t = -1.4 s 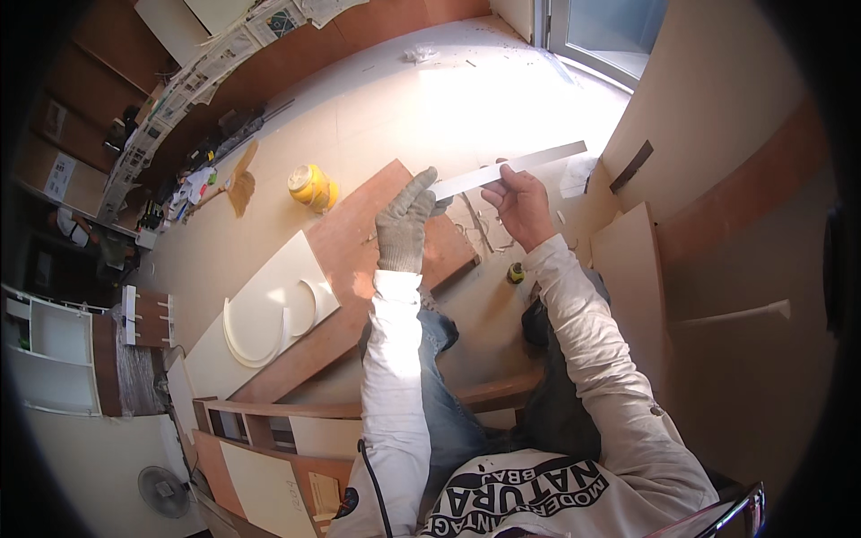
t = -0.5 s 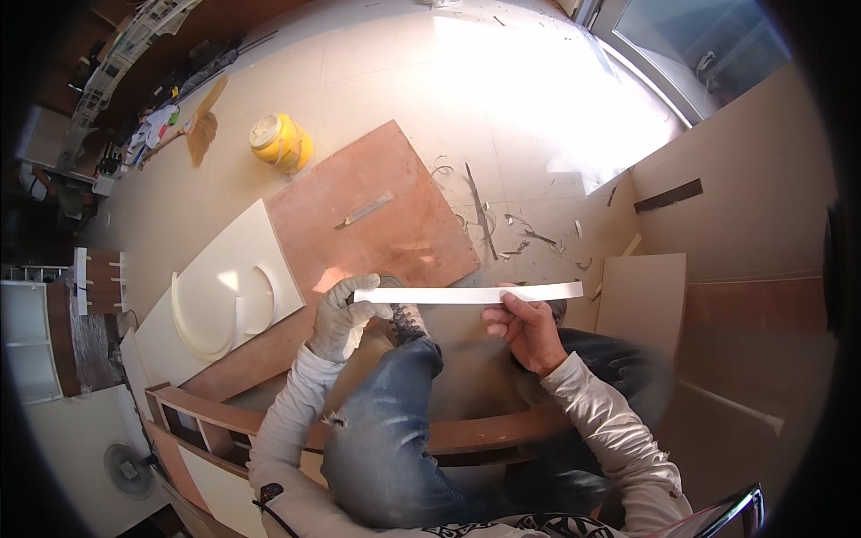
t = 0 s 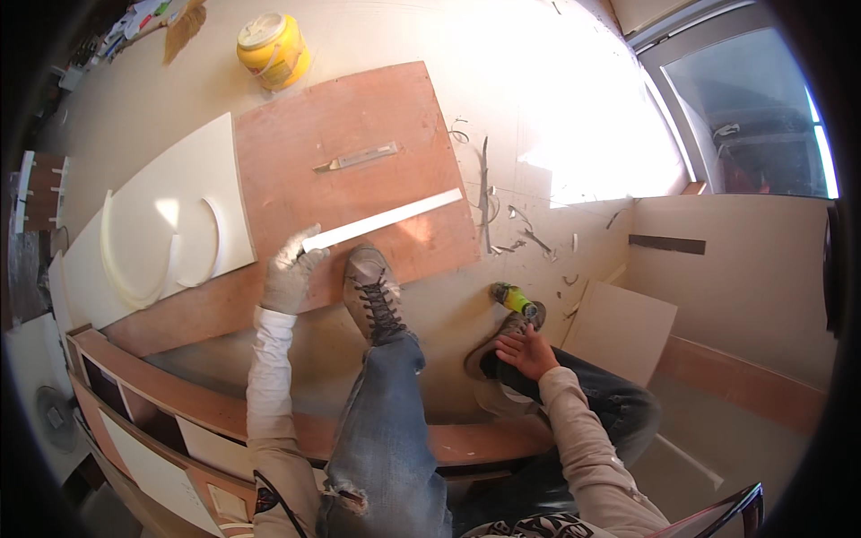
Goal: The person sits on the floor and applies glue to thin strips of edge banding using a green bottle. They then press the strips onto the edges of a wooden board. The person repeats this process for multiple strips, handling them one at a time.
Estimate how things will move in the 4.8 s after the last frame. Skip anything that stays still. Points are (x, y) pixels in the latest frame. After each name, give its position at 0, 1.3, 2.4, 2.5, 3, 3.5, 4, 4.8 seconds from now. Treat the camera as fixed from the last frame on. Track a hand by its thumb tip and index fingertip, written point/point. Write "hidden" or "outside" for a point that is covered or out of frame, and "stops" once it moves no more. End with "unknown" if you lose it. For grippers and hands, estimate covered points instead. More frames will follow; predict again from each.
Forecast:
green plastic glue bottle: (513, 299) (551, 195) (492, 187) (490, 188) (481, 190) (524, 192) (528, 177) (535, 175)
left hand: (320, 254)/(316, 232) (345, 253)/(346, 224) (329, 249)/(331, 222) (332, 250)/(334, 223) (343, 255)/(344, 230) (341, 250)/(340, 229) (344, 255)/(345, 229) (336, 252)/(336, 229)
right hand: (526, 324)/(506, 335) (537, 195)/(547, 178) (472, 194)/(480, 182) (471, 194)/(479, 181) (464, 199)/(470, 187) (542, 184)/(537, 182) (515, 176)/(522, 166) (519, 173)/(534, 165)

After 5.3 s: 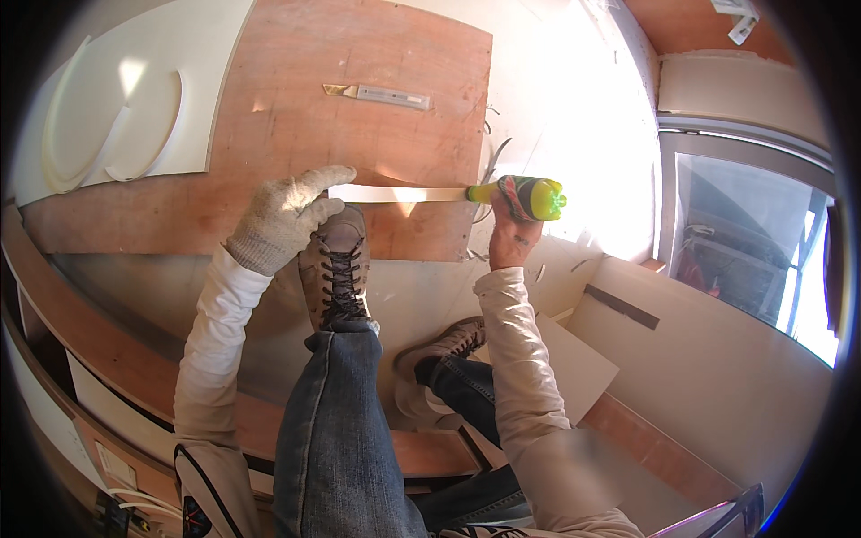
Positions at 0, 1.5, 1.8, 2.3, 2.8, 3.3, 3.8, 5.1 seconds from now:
green plastic glue bottle: (522, 198) (497, 200) (496, 189) (510, 204) (504, 202) (517, 202) (555, 198) (516, 194)
left hand: (336, 205)/(347, 175) (336, 210)/(343, 178) (340, 213)/(346, 183) (336, 221)/(339, 191) (351, 221)/(356, 188) (373, 215)/(376, 185) (348, 210)/(354, 182) (365, 212)/(367, 184)
right hand: (495, 194)/(510, 185) (474, 194)/(487, 186) (474, 190)/(489, 180) (482, 199)/(497, 190) (473, 199)/(489, 188) (487, 197)/(503, 187) (536, 189)/(549, 182) (486, 190)/(500, 182)

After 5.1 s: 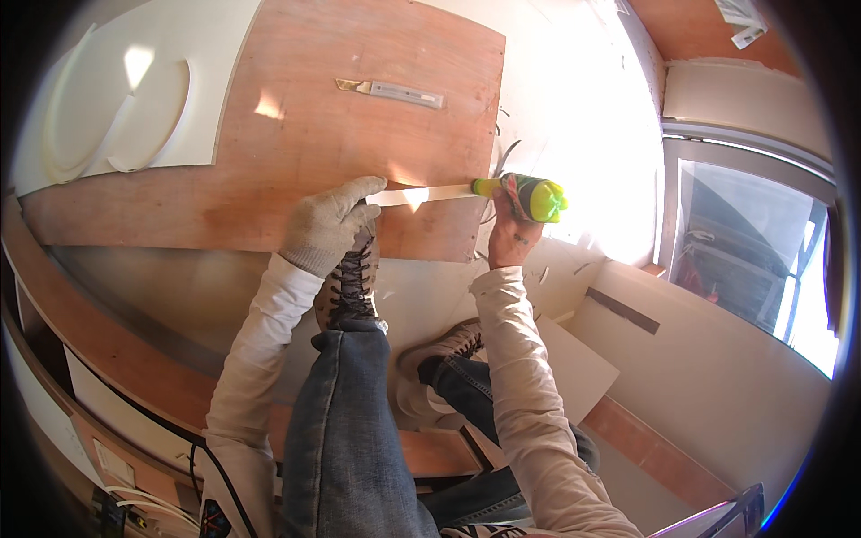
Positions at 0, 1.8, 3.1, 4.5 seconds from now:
white edge banding strip: (430, 194) (433, 187) (453, 189) (466, 189)
green plastic glue bottle: (526, 196) (509, 193) (548, 198) (504, 202)
left hand: (376, 210)/(379, 182) (394, 192)/(395, 173) (393, 197)/(395, 182) (398, 200)/(394, 184)
right hand: (497, 192)/(511, 184) (484, 188)/(501, 182) (521, 191)/(533, 185) (478, 193)/(496, 181)

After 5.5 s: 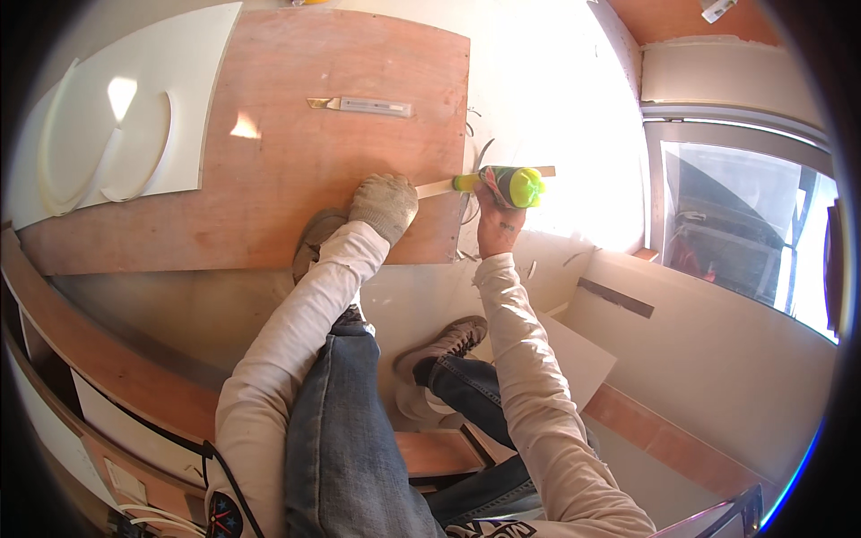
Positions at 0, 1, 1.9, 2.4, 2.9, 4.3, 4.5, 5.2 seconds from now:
white edge banding strip: (447, 186) (459, 183) (433, 191) (451, 187) (520, 187) (507, 190) (489, 189) (501, 188)
green plastic glue bottle: (507, 186) (517, 186) (492, 193) (503, 197) (472, 193) (456, 187) (437, 191) (453, 185)
left hand: (401, 200)/(392, 191) (406, 206)/(395, 198) (401, 201)/(396, 197) (398, 205)/(393, 200) (394, 199)/(394, 192) (379, 173)/(381, 155) (380, 174)/(384, 155) (401, 203)/(399, 186)
right hand: (478, 182)/(487, 176) (486, 184)/(496, 177) (467, 192)/(479, 181) (473, 194)/(487, 185) (434, 198)/(445, 190) (422, 194)/(433, 185) (412, 199)/(424, 189) (421, 194)/(433, 185)

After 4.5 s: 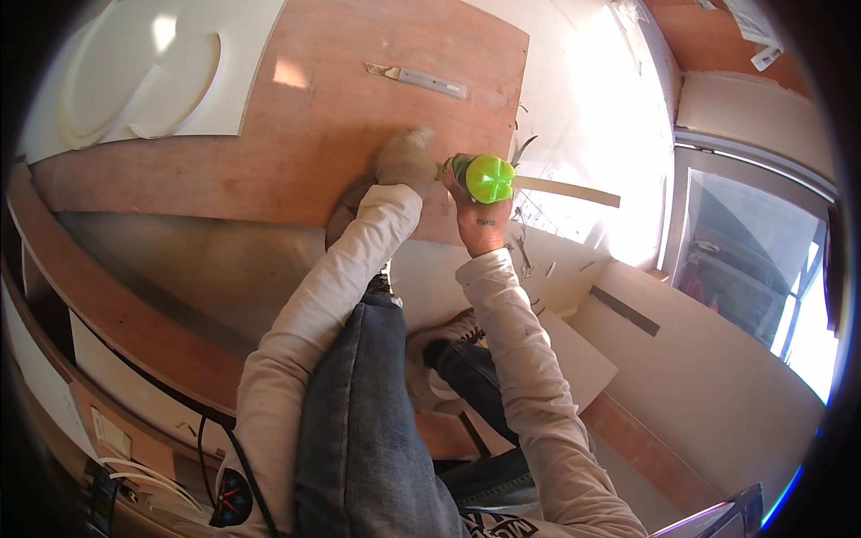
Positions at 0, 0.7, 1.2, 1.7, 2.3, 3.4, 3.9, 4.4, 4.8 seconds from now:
white edge banding strip: (527, 183) (539, 184) (551, 186) (473, 175) (522, 185) hidden (118, 524) (149, 512) (152, 530)
green plastic glue bottle: (480, 176) (496, 173) (509, 189) (529, 183) (648, 290) (621, 218) (617, 217) (624, 228) (628, 250)
left hand: (423, 151)/(428, 133) (439, 183)/(439, 166) (437, 179)/(437, 170) (437, 180)/(439, 168) (429, 180)/(425, 170) unknown
right hand: (455, 180)/(467, 172) (464, 176)/(477, 170) (479, 186)/(494, 180) (500, 177)/(511, 172) (665, 308)/(659, 291) (636, 240)/(626, 212) (630, 227)/(621, 205) (637, 240)/(627, 215) (634, 261)/(629, 241)

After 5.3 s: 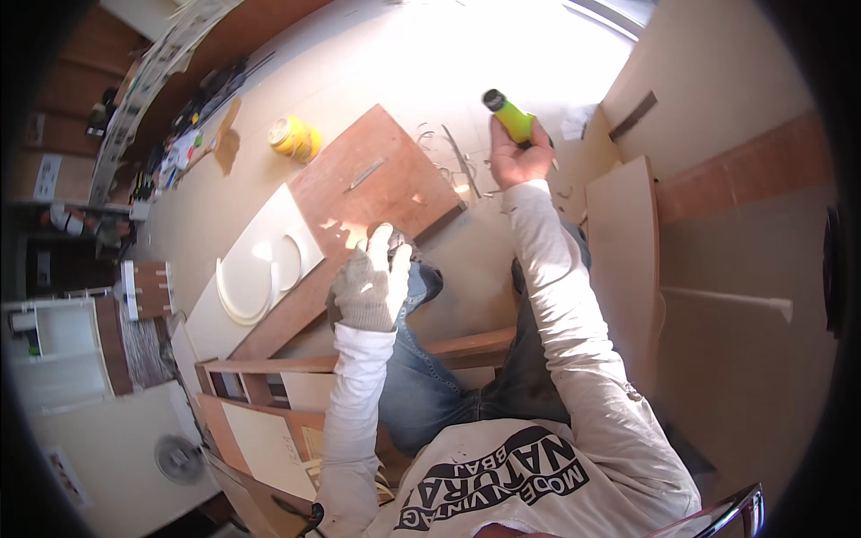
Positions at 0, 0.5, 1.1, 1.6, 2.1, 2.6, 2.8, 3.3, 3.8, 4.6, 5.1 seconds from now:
green plastic glue bottle: (513, 121) (530, 108) (515, 114) (513, 119) (399, 155) (421, 149) (456, 139) (557, 242) (556, 250) hidden hidden
curved white edge banding strip: (297, 260) (297, 260) (297, 260) (297, 260) (286, 223) (268, 149) (290, 153) (381, 154) (385, 156) (364, 138) (373, 114)
left hand: (392, 254)/(376, 235) (470, 244)/(462, 239) (397, 181)/(393, 175) (318, 277)/(306, 275) (299, 267)/(295, 265) (277, 167)/(271, 152) (315, 153)/(312, 144) (379, 144)/(404, 148) (390, 140)/(424, 147) (367, 138)/(391, 134) (411, 139)/(423, 160)
right hand: (531, 119)/(520, 114) (549, 110)/(540, 101) (537, 117)/(526, 107) (538, 117)/(523, 112) (420, 143)/(399, 145) (439, 133)/(418, 135) (483, 128)/(470, 130) (565, 232)/(559, 232) (567, 241)/(557, 241) (427, 164)/(414, 203) (414, 177)/(412, 183)

